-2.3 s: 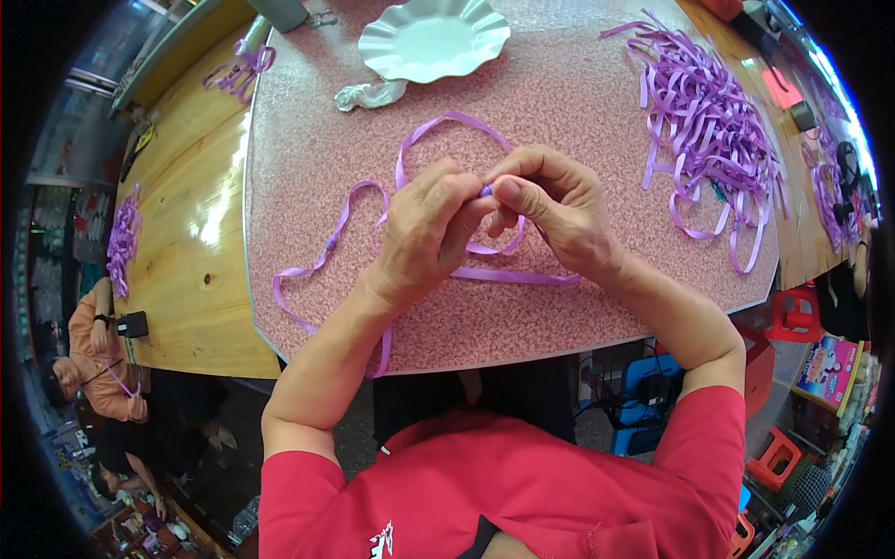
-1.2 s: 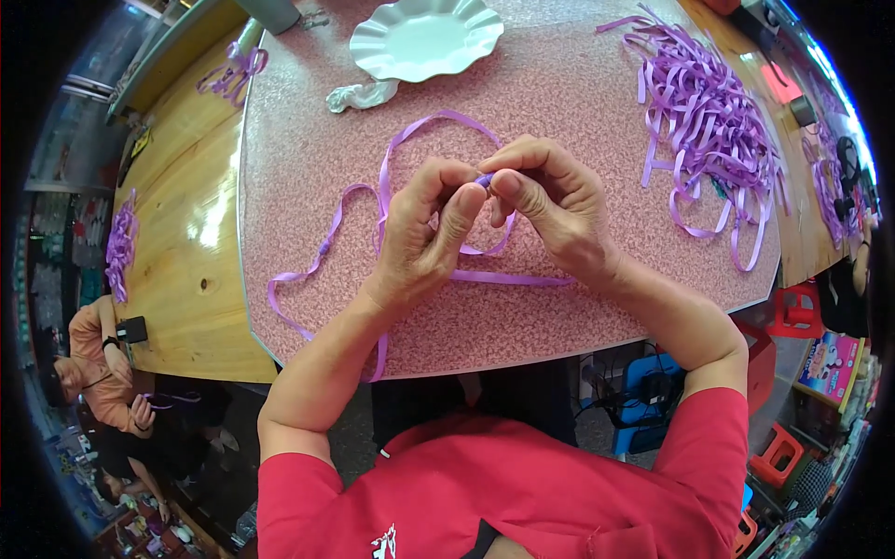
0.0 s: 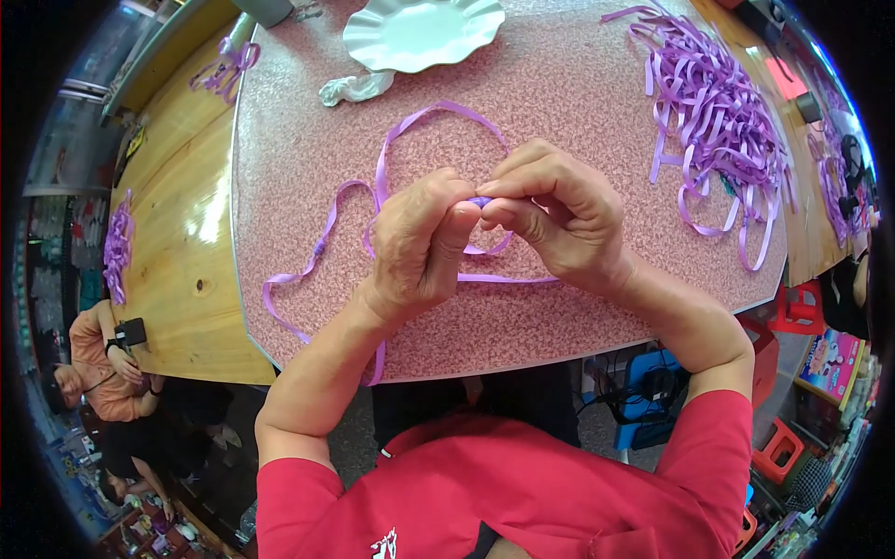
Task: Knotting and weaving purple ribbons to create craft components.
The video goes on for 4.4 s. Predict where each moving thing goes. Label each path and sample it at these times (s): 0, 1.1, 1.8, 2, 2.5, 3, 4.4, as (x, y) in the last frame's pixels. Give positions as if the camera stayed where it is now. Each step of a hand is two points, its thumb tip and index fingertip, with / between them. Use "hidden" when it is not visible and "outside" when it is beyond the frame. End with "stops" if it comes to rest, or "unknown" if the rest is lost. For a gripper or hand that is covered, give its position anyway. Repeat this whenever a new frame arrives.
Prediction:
purple ribbon with bead: (478, 203) (473, 190) (479, 190) (469, 179) (471, 182) (472, 189) (481, 167)
left hand: (478, 204)/(476, 201) (461, 192)/(474, 193) (460, 181)/(483, 196) (453, 176)/(476, 189) (460, 188)/(466, 188) (469, 198)/(469, 189) (445, 191)/(461, 156)
right hand: (488, 217)/(492, 188) (485, 206)/(489, 177) (484, 206)/(491, 185) (483, 198)/(489, 173) (486, 198)/(487, 173) (488, 205)/(489, 178) (496, 189)/(491, 154)

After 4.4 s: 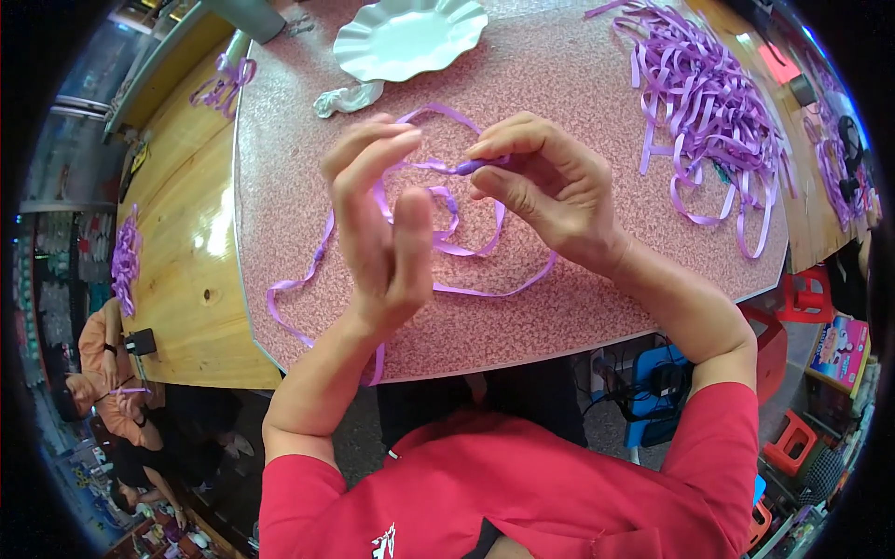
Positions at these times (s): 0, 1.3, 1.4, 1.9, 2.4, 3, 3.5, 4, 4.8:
purple ribbon with bead: (467, 168) (466, 158) (468, 163) (456, 169) (457, 172) (464, 192) (406, 363) (349, 475) (433, 354)
left hand: (430, 191)/(444, 158) (598, 540)/(625, 541) (508, 285)/(519, 265) (442, 183)/(437, 168) (444, 187)/(439, 178) (471, 212)/(456, 207) (398, 366)/(403, 352) (332, 471)/(363, 430) (382, 354)/(420, 365)
right hand: (483, 188)/(475, 154) (496, 143)/(466, 122) (491, 140)/(466, 130) (484, 158)/(459, 148) (477, 178)/(464, 164) (483, 202)/(462, 186) (428, 396)/(407, 358) (371, 481)/(360, 469) (463, 365)/(444, 320)

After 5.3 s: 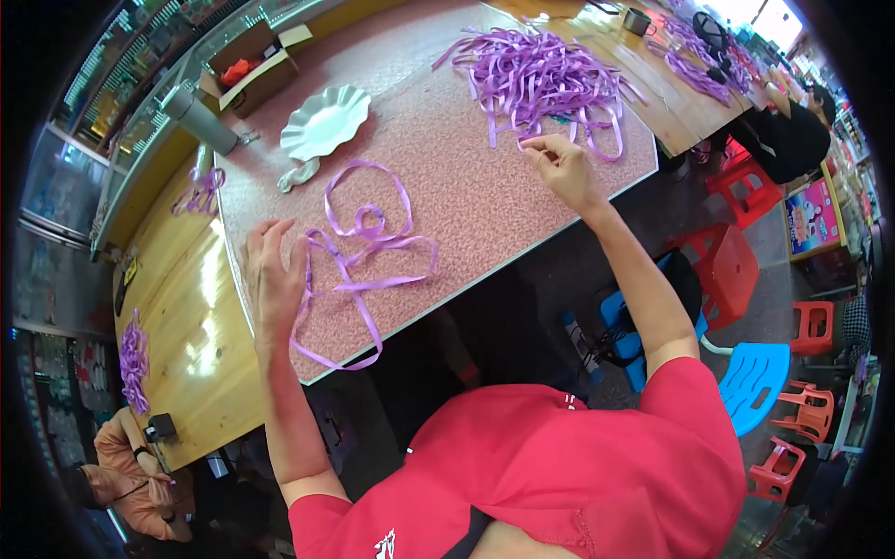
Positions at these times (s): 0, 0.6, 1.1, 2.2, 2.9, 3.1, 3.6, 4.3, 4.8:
purple ribbon with bead: (529, 143) (491, 31) (437, 188) (405, 241) (415, 241) (414, 240) (411, 230) (449, 294) (424, 278)
left hand: (304, 241)/(292, 224) (381, 224)/(373, 202) (386, 232)/(391, 229) (373, 251)/(386, 257) (386, 262)/(381, 246) (382, 262)/(377, 252) (342, 272)/(350, 264) (388, 266)/(385, 255) (373, 259)/(362, 250)
right hand: (523, 154)/(524, 148) (496, 31)/(493, 37) (476, 162)/(478, 162) (397, 254)/(393, 241) (400, 251)/(402, 243) (400, 250)/(403, 243) (401, 243)/(400, 235) (390, 237)/(405, 257) (379, 238)/(376, 243)

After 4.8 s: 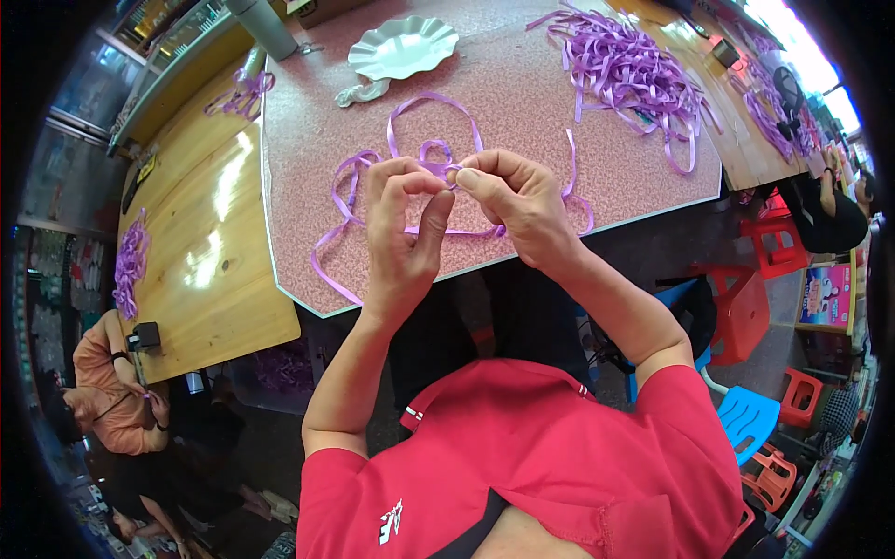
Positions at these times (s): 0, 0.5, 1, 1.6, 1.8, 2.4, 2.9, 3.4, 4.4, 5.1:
purple ribbon with bead: (499, 231) (482, 220) (478, 190) (477, 184) (482, 176) (485, 169) (480, 168) (472, 174) (522, 172) (471, 158)
left hand: (449, 195)/(440, 182) (447, 195)/(462, 200) (470, 191)/(470, 186) (452, 176)/(461, 179) (467, 189)/(463, 182) (492, 190)/(475, 176) (474, 182)/(475, 180) (457, 181)/(458, 184) (438, 67)/(436, 58) (455, 165)/(464, 144)
right hand: (462, 175)/(454, 179) (479, 224)/(464, 211) (484, 184)/(481, 183) (488, 178)/(484, 187) (489, 162)/(483, 170) (489, 157)/(486, 158) (488, 158)/(484, 160) (479, 173)/(465, 155) (481, 104)/(482, 105) (469, 157)/(469, 154)

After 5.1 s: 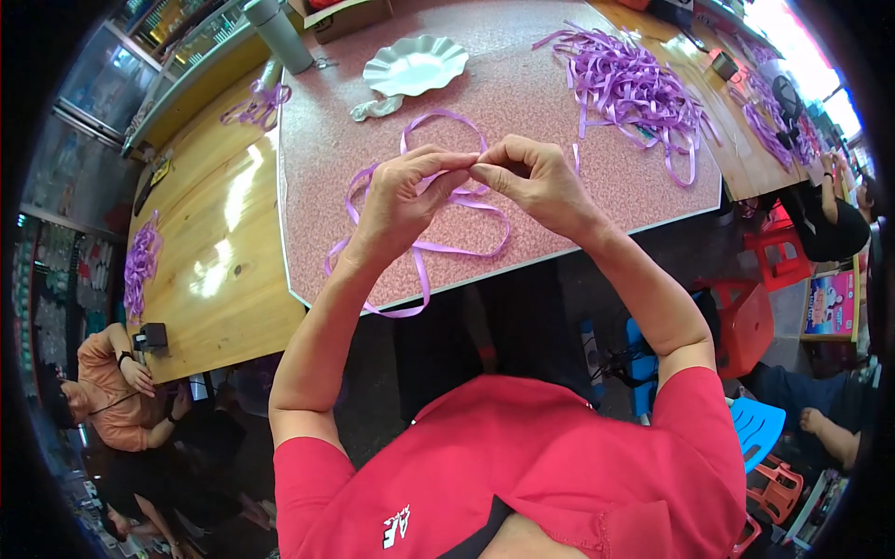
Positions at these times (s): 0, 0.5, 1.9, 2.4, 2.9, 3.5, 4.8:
purple ribbon with bead: (480, 170) (446, 194) (507, 281) (507, 306) (511, 309) (525, 300) (535, 297)
left hand: (464, 177)/(473, 157) (433, 194)/(440, 199) (418, 237)/(426, 223) (437, 266)/(431, 272) (454, 280)/(452, 283) (436, 270)/(444, 267) (484, 265)/(478, 256)
right hand: (477, 170)/(477, 167) (460, 198)/(464, 190) (453, 228)/(451, 221) (450, 247)/(456, 261) (462, 258)/(460, 269) (509, 240)/(497, 240) (497, 243)/(488, 242)

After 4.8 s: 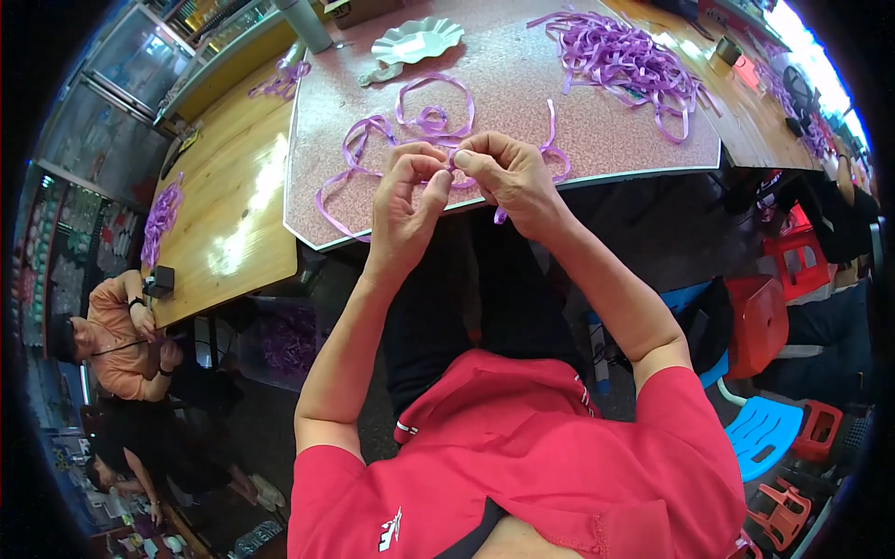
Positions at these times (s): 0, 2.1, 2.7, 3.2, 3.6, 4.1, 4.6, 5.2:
purple ribbon with bead: (501, 214) (461, 163) (454, 144) (450, 148) (467, 150) (467, 149) (465, 151) (474, 171)
left hand: (448, 177)/(443, 170) (453, 156)/(453, 157) (451, 153)/(457, 152) (429, 144)/(441, 147) (437, 143)/(452, 146) (446, 143)/(446, 145) (441, 154)/(439, 155) (445, 143)/(437, 137)
right hand: (458, 154)/(453, 158) (465, 151)/(464, 155) (464, 138)/(459, 140) (458, 143)/(453, 144) (462, 152)/(459, 144) (456, 145)/(458, 139) (451, 145)/(453, 141) (457, 134)/(451, 142)

